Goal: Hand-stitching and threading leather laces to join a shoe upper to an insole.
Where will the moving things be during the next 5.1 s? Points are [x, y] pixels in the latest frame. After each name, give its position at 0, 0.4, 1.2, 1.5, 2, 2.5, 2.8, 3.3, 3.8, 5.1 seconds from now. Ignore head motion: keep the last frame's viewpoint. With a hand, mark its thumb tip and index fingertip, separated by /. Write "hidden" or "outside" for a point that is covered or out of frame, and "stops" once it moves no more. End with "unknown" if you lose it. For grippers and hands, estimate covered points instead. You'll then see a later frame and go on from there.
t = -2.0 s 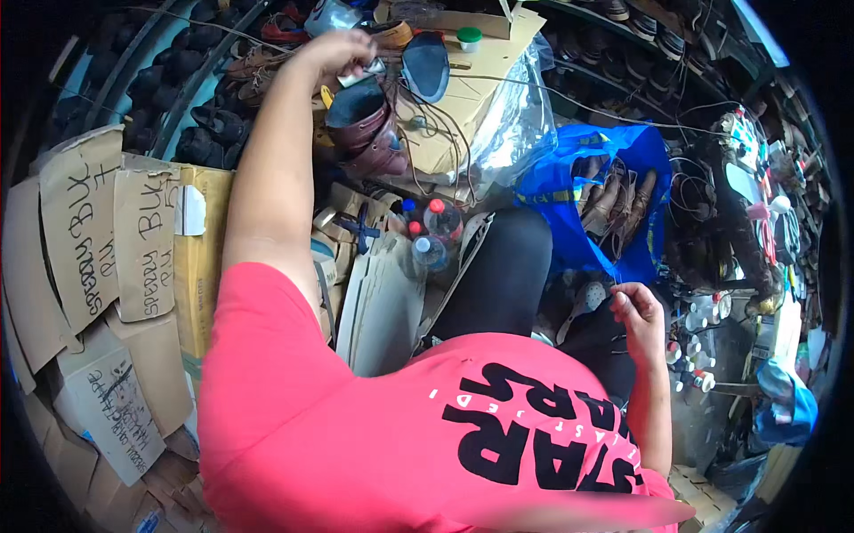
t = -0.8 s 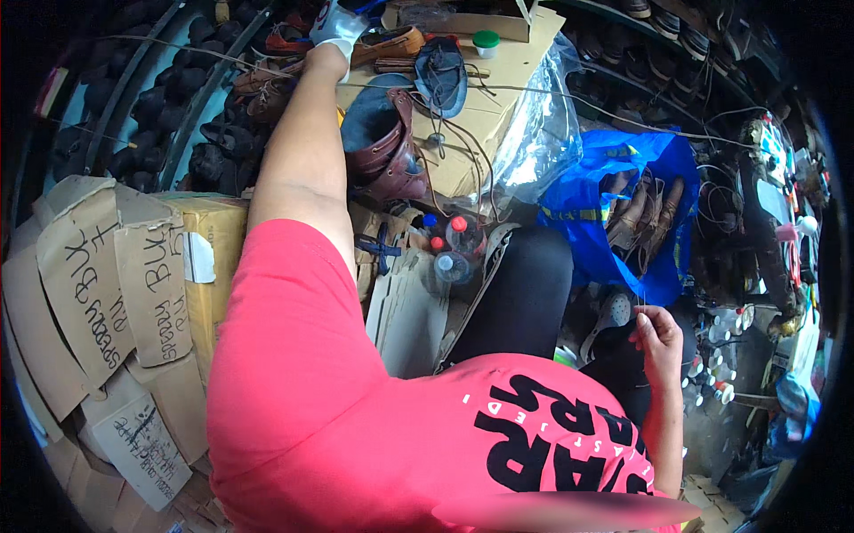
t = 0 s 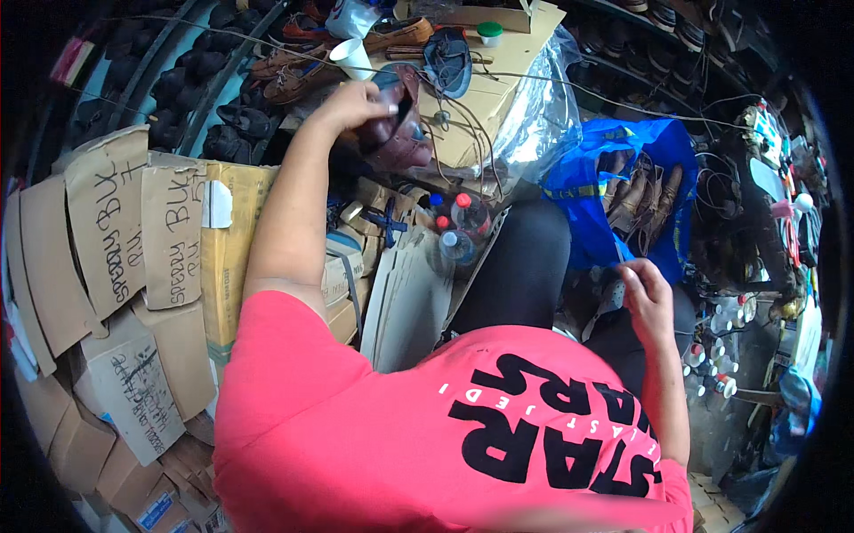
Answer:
brown leather shoe upper with laces: [396, 123] [386, 111] [332, 198] [434, 163] [539, 238] [520, 241] [521, 242] [523, 240] [525, 244] [532, 253]
brown leather shoe upper with laces: hidden [407, 149] [404, 124] stops
stitching needle with dark thread: [619, 256] hidden hidden hidden [645, 283] [580, 245] [561, 231] [560, 233] [562, 242] [565, 258]
left hand: [393, 113]/[380, 107] [368, 43]/[349, 53] [366, 168]/[329, 163] [411, 176]/[379, 166] [548, 299]/[532, 265] [531, 247]/[542, 223] [530, 247]/[543, 225] [533, 249]/[545, 229] [539, 256]/[549, 243] [487, 87]/[486, 82]
right hand: [623, 271]/[619, 273] [431, 202]/[426, 191] [476, 192]/[471, 188] [643, 207]/[636, 209] [655, 298]/[647, 292] [587, 263]/[587, 257] [569, 249]/[570, 237] [571, 252]/[568, 240] [574, 258]/[569, 246] [576, 270]/[582, 262]

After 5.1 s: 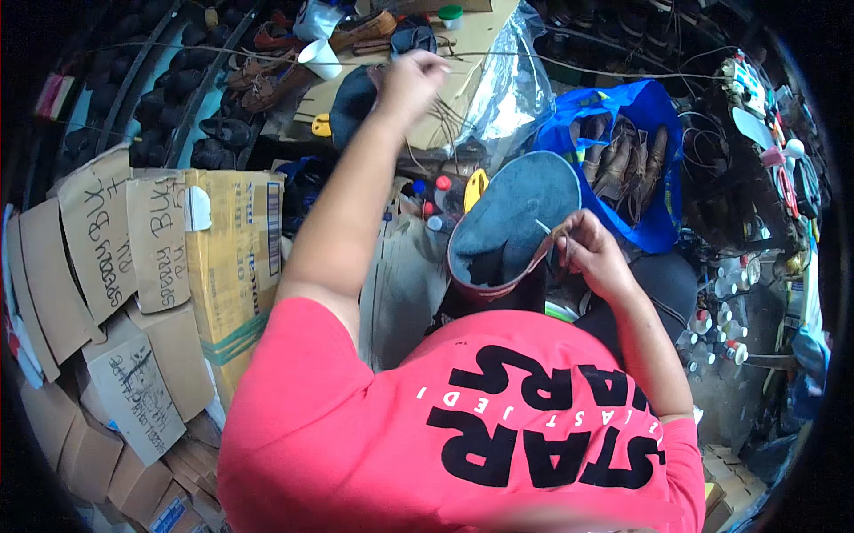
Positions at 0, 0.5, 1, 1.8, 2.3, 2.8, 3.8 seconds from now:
brown leather shoe upper with laces: [511, 227] [520, 231] [518, 229] [524, 225] [523, 230] [520, 241] [515, 241]
dark blue oval leather piece: [412, 35] [411, 56] [405, 42] [490, 181] [487, 181] [515, 175] [561, 185]
stitching needle with dark thread: [544, 228] [547, 245] [545, 238] [542, 220] [541, 223] [534, 215] [541, 219]
left hand: [445, 69]/[445, 64] [401, 51]/[393, 36] [370, 25]/[376, 23] [450, 209]/[457, 204] [466, 187]/[453, 173] [497, 191]/[496, 172] [537, 216]/[532, 182]

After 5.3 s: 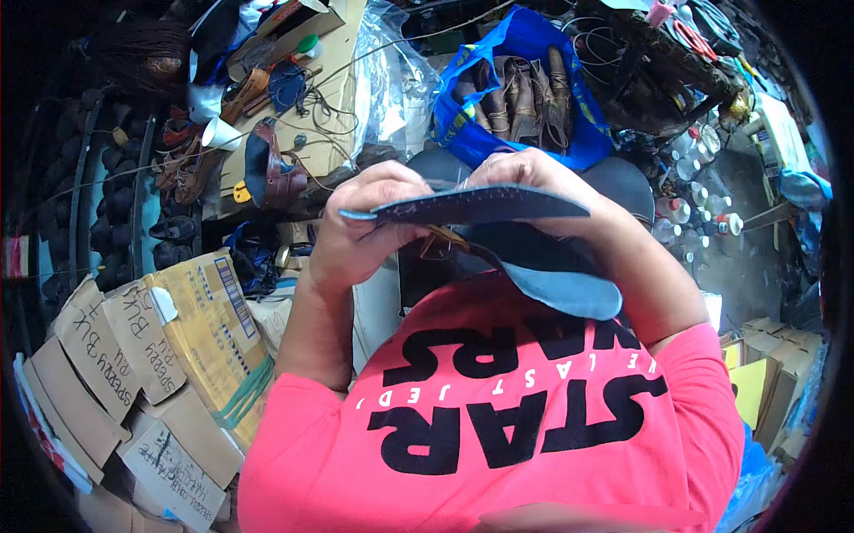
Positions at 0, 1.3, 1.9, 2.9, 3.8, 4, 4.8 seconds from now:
brown leather shoe upper with laces: [527, 264] [375, 79] [193, 139] [320, 209] [350, 202] [504, 151] [532, 203]
dark blue oval leather piece: [474, 205] [315, 19] [137, 86] [333, 97] [382, 81] [399, 104] [503, 100]
stitching needle with dark thread: hidden hidden hidden [474, 130] [400, 148] hidden hidden
left hand: [428, 229]/[431, 201] [291, 63]/[298, 43] [148, 142]/[159, 113] [372, 141]/[400, 137] [379, 132]/[410, 141] [408, 124]/[436, 113] [487, 122]/[480, 105]
right hand: [482, 219]/[469, 200] [708, 129]/[704, 121] [790, 254]/[787, 251] [511, 142]/[494, 125] [430, 172]/[419, 148] [465, 166]/[448, 147] [533, 179]/[513, 158]

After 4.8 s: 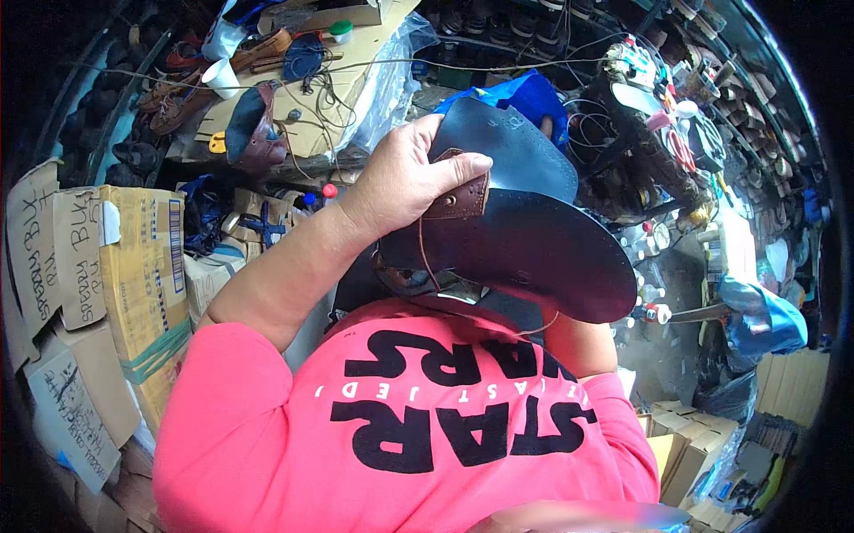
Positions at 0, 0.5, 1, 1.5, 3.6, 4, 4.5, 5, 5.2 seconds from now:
brown leather shoe upper with laces: [500, 243] [507, 253] [497, 248] [484, 216] [424, 159] [408, 161] [416, 161] [421, 164] [425, 164]
dark blue oval leather piece: [507, 149] [519, 158] [508, 173] [480, 148] [403, 93] [395, 98] [396, 110] [398, 115] [406, 115]
stitching needle with dark thread: hidden hidden hidden hidden [440, 136] [428, 149] [431, 155] stops
left hand: [488, 162]/[484, 146] [494, 165]/[492, 151] [466, 192]/[483, 177] [456, 175]/[465, 160] [410, 119]/[411, 106] [406, 134]/[402, 122] [405, 142]/[404, 131] [410, 151]/[409, 140] [413, 156]/[412, 143]
right hand: [500, 224]/[488, 200] [491, 198]/[481, 175] [512, 198]/[504, 175] [591, 165]/[584, 146] [458, 159]/[455, 147] [442, 167]/[438, 159] [513, 228]/[505, 223] [455, 182]/[448, 173] [457, 186]/[450, 165]

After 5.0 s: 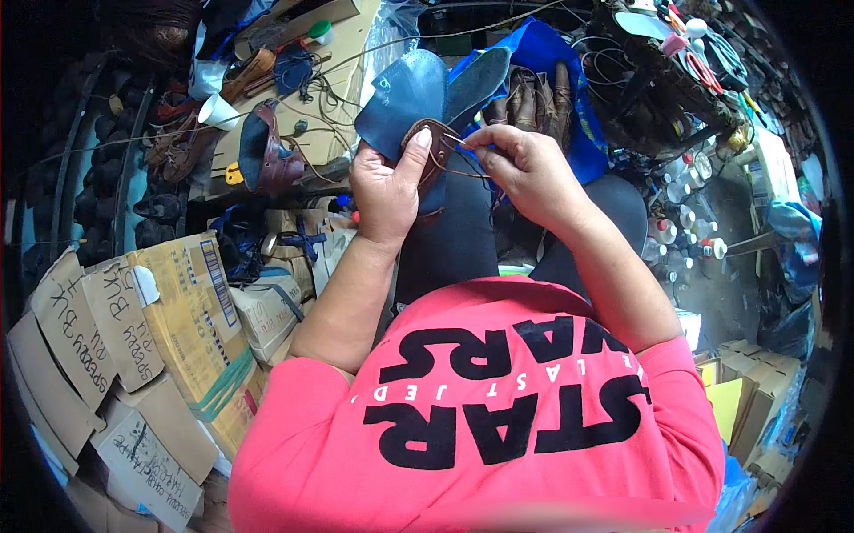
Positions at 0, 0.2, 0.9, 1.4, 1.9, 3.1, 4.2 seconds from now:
brown leather shoe upper with laces: [440, 144] [444, 144] [454, 160] [441, 159] [444, 171] [514, 218] [423, 220]
dark blue oval leather piece: [402, 100] [409, 98] [429, 111] [502, 209] [491, 250] [519, 183] [433, 119]
stitching needle with dark thread: [454, 139] [455, 134] [459, 161] [469, 189] [476, 211] [562, 78] [616, 152]
left hand: [425, 134]/[421, 123] [429, 139]/[425, 125] [414, 144]/[425, 138] [460, 223]/[469, 210] [462, 234]/[469, 222] [464, 176]/[469, 162] [434, 162]/[471, 167]
right hand: [481, 155]/[471, 147] [483, 158]/[471, 138] [491, 184]/[473, 159] [539, 172]/[535, 162] [490, 221]/[494, 212] [558, 67]/[553, 69] [633, 182]/[624, 159]

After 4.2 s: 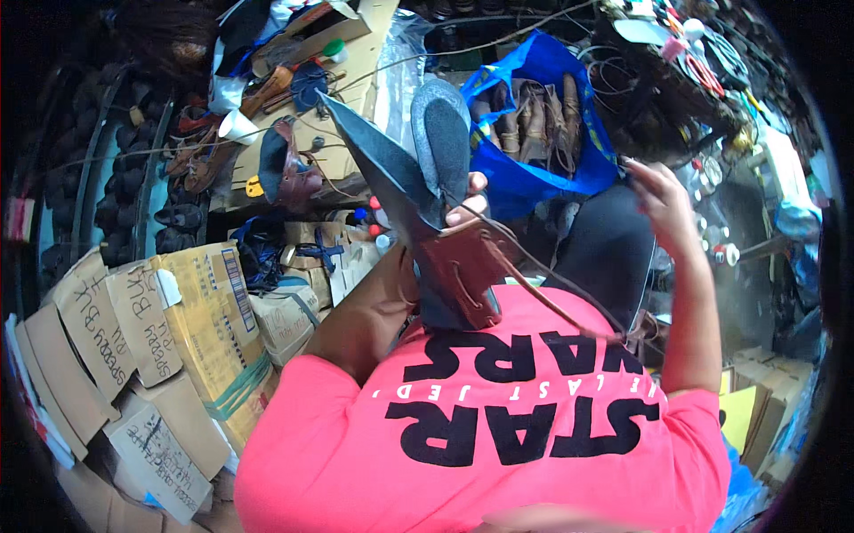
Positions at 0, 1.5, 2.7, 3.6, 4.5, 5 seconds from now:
brown leather shoe upper with laces: [434, 233] [479, 235] [573, 201] [515, 231] [401, 91] [529, 132]
dark blue oval leather piece: [442, 137] [526, 142] [532, 124] [524, 138] [360, 56] [491, 66]
left hand: [443, 178]/[479, 182] [487, 165]/[521, 174] [497, 168]/[508, 149] [527, 157]/[536, 161] [359, 67]/[366, 67] [501, 120]/[497, 104]
right hand: [640, 192]/[630, 169] [516, 215]/[504, 187] [552, 176]/[547, 160] [543, 186]/[540, 173] [769, 285]/[772, 280] [643, 182]/[638, 164]

